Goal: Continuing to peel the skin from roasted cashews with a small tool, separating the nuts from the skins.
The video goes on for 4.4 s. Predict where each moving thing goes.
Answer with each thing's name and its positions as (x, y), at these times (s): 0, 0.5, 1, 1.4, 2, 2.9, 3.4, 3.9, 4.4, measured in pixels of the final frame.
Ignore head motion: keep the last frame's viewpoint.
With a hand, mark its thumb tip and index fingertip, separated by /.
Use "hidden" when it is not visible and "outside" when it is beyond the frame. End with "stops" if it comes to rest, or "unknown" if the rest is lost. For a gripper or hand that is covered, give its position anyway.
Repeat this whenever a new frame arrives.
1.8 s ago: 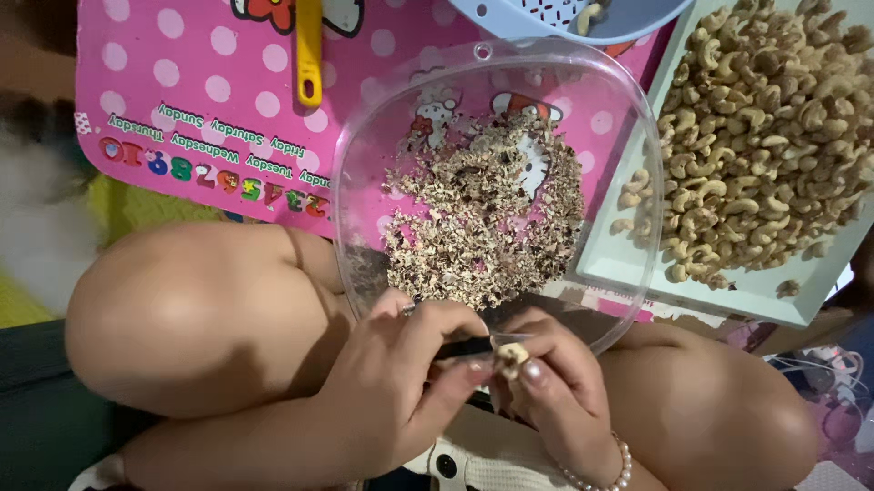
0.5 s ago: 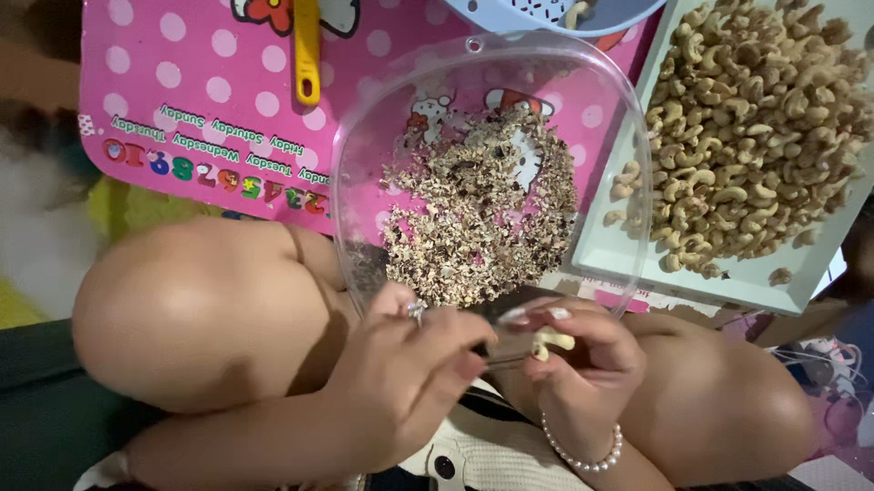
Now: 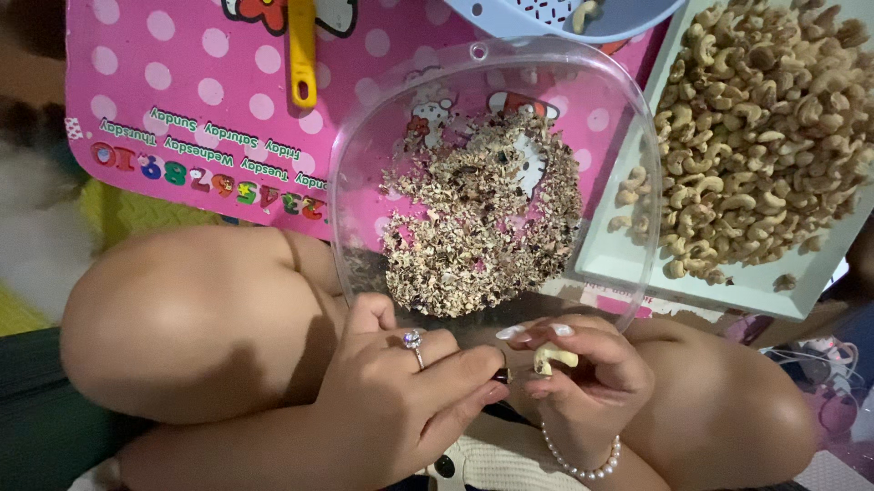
small black-handled peeling knife: (501, 374) (502, 369) (498, 359) (497, 361) (492, 349) hidden hidden (440, 281) (490, 243)
roasted cashew: (553, 356) (551, 356) (549, 345) (547, 345) (538, 344) (595, 301) hidden hidden hidden
left hand: (501, 385)/(493, 367) (496, 362)/(486, 343) (503, 356)/(483, 337) (495, 361)/(493, 336) (498, 337)/(484, 321) (354, 306)/(391, 236) (353, 273)/(361, 293) (373, 260)/(401, 270) (441, 241)/(457, 232)
right hand: (532, 387)/(558, 339) (526, 368)/(560, 337) (526, 357)/(551, 323) (531, 365)/(552, 317) (526, 363)/(535, 311) (582, 288)/(593, 283) (656, 200)/(803, 97) (740, 66)/(753, 36) (809, 31)/outside

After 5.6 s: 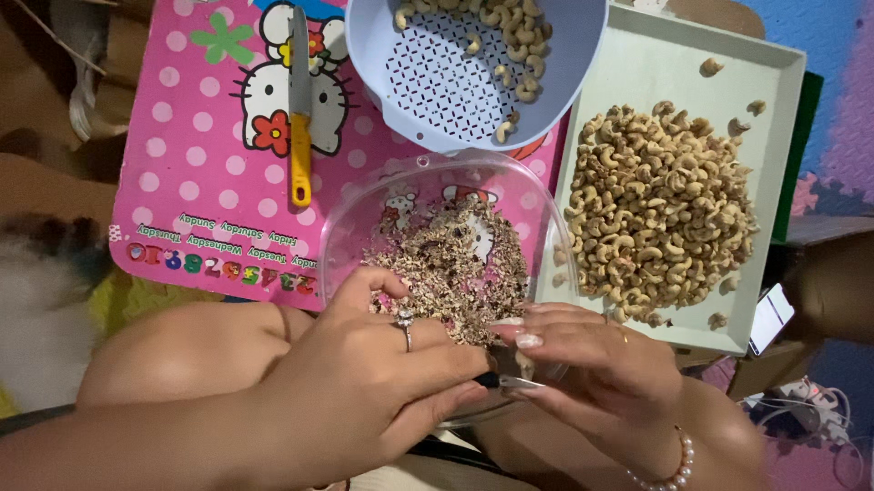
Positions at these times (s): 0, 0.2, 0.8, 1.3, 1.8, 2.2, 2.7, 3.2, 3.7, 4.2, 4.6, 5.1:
small black-handled peeling knife: (490, 381) (484, 370) (475, 372) (477, 355) (473, 333) (468, 336) (471, 346) (472, 346) (475, 338) (473, 337) (471, 338) (468, 344)
roasted cashew: (524, 364) (523, 368) (518, 366) (517, 357) (511, 336) (507, 337) (505, 343) (505, 343) (508, 340) (510, 342) (508, 343) (504, 347)
left hand: (477, 388)/(488, 366) (466, 379)/(473, 365) (461, 379)/(473, 368) (464, 364)/(470, 347) (459, 333)/(471, 313) (457, 340)/(460, 321) (459, 351)/(456, 340) (459, 352)/(460, 337) (464, 338)/(463, 323) (459, 337)/(469, 319) (451, 339)/(466, 329) (461, 346)/(473, 351)
right hand: (514, 387)/(524, 350) (507, 395)/(520, 350) (507, 385)/(518, 348) (504, 382)/(518, 337) (510, 352)/(514, 312) (498, 359)/(508, 315) (493, 364)/(505, 323) (495, 364)/(508, 325) (500, 362)/(513, 321) (500, 366)/(512, 321) (505, 363)/(509, 322) (497, 370)/(502, 325)

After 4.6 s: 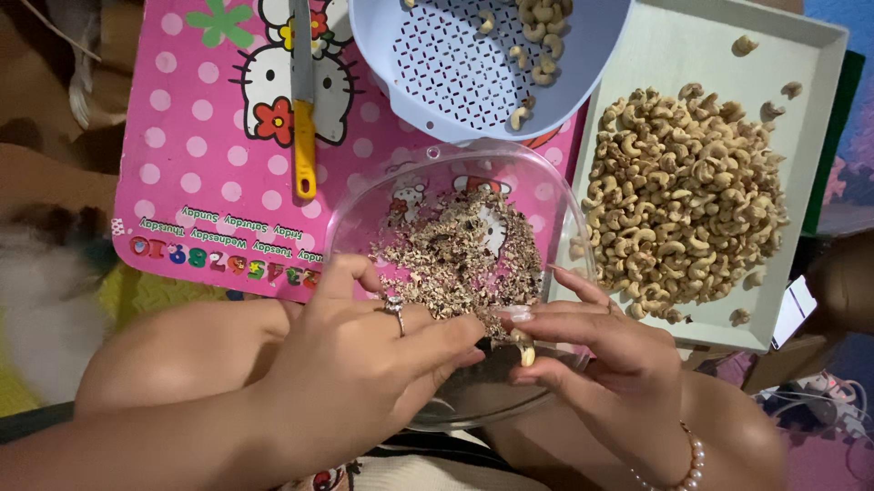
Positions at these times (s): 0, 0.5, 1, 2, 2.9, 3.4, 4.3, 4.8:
left hand: (464, 344)/(480, 333) (474, 353)/(487, 356) (477, 348)/(477, 373) (474, 346)/(478, 386) (469, 359)/(475, 345) stops
right hand: (521, 368)/(525, 326) (512, 376)/(518, 329) (511, 375)/(517, 331) (517, 376)/(510, 339) (511, 382)/(518, 338) (520, 381)/(516, 341) (521, 378)/(527, 336) (518, 374)/(516, 337)

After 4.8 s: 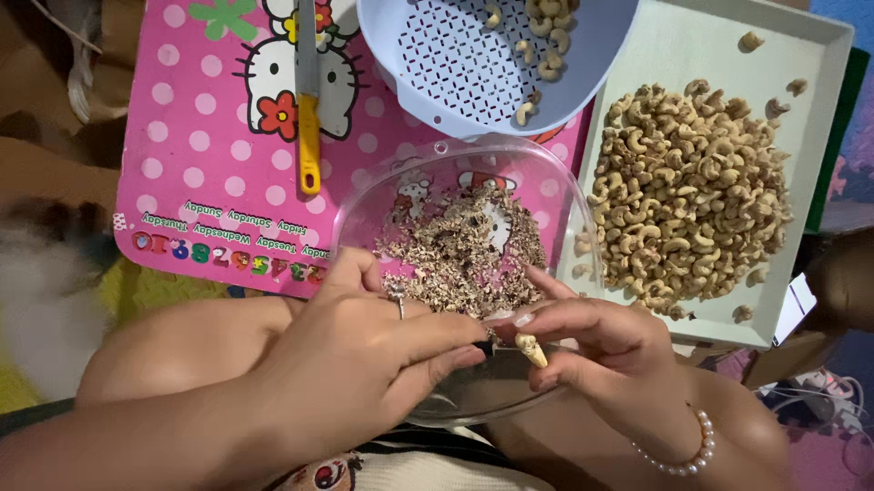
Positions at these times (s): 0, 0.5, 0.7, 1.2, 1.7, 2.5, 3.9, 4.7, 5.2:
small black-handled peeling knife: (485, 349) (489, 350) (492, 348) (496, 347) (486, 337) (487, 340) (500, 337) (497, 333) (500, 339)
roasted cashew: (531, 351) (534, 351) (536, 349) (534, 341) (537, 337) (539, 338) (536, 325) stops
left hand: (475, 356)/(484, 341) (485, 348)/(493, 368) (487, 344)/(464, 389) (492, 338)/(495, 379) (477, 343)/(490, 329) (471, 339)/(500, 327) (494, 328)/(487, 374) (481, 330)/(510, 320) (497, 331)/(501, 372)
right hand: (525, 370)/(523, 333) (529, 370)/(526, 335) (532, 365)/(529, 330) (532, 355)/(536, 323) (544, 349)/(524, 314) (548, 353)/(519, 317) (539, 348)/(534, 309) (550, 350)/(538, 310) (543, 352)/(536, 310)

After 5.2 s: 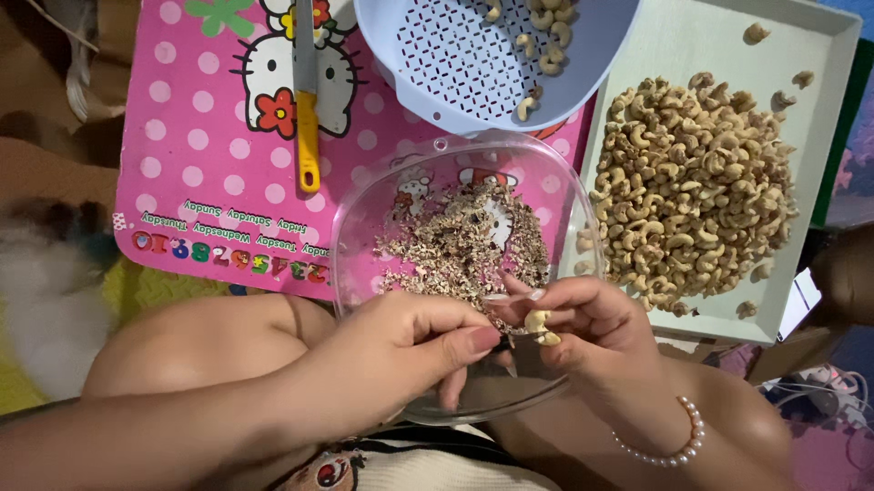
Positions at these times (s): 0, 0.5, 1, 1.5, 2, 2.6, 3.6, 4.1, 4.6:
small black-handled peeling knife: (501, 340) (493, 336) (493, 344) (487, 355) (490, 346) (498, 342) (487, 339) stops
roasted cashew: (539, 326) (537, 333) (525, 347) (513, 352) (517, 345) (523, 335) stops
left hand: (498, 332)/(502, 372) (481, 344)/(489, 331) (481, 340)/(474, 347) (476, 345)/(446, 383) (480, 347)/(473, 332) (463, 334)/(478, 322) (479, 340)/(475, 326) (480, 342)/(471, 332) (483, 339)/(481, 320)
right hand: (545, 352)/(537, 309) (526, 366)/(541, 311) (509, 373)/(525, 321) (500, 378)/(510, 330) (502, 364)/(521, 322) (504, 358)/(526, 318) (507, 361)/(523, 317) (511, 361)/(528, 317) (512, 362)/(531, 316)

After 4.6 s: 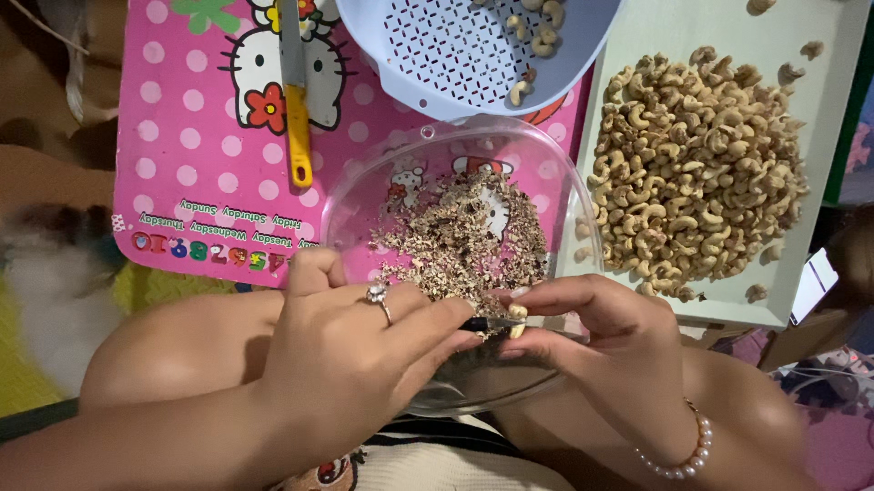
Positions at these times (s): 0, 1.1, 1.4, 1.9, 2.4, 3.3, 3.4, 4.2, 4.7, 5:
small black-handled peeling knife: (477, 325) (464, 310) (455, 282) (445, 316) (382, 173) (405, 212) (408, 215) (408, 246) (409, 252) (454, 264)
roasted cashew: (516, 321) (517, 309) (511, 294) (472, 328) (486, 76) (423, 15) stops
roasted cashew: hidden hidden hidden hidden hidden hidden hidden hidden (658, 140) (535, 281)
left hand: (471, 325)/(468, 307) (467, 319)/(458, 298) (456, 288)/(458, 300) (488, 344)/(468, 335) (423, 171)/(454, 160) (441, 213)/(472, 243) (441, 222)/(474, 244) (439, 256)/(468, 281) (449, 264)/(471, 275) (511, 281)/(510, 285)
right hand: (504, 349)/(522, 301) (508, 339)/(514, 288) (531, 298)/(512, 295) (503, 301)/(522, 341) outside (696, 138)/(706, 138) (629, 142)/(627, 142) (602, 177)/(616, 147) (670, 153)/(650, 143) (551, 275)/(524, 255)

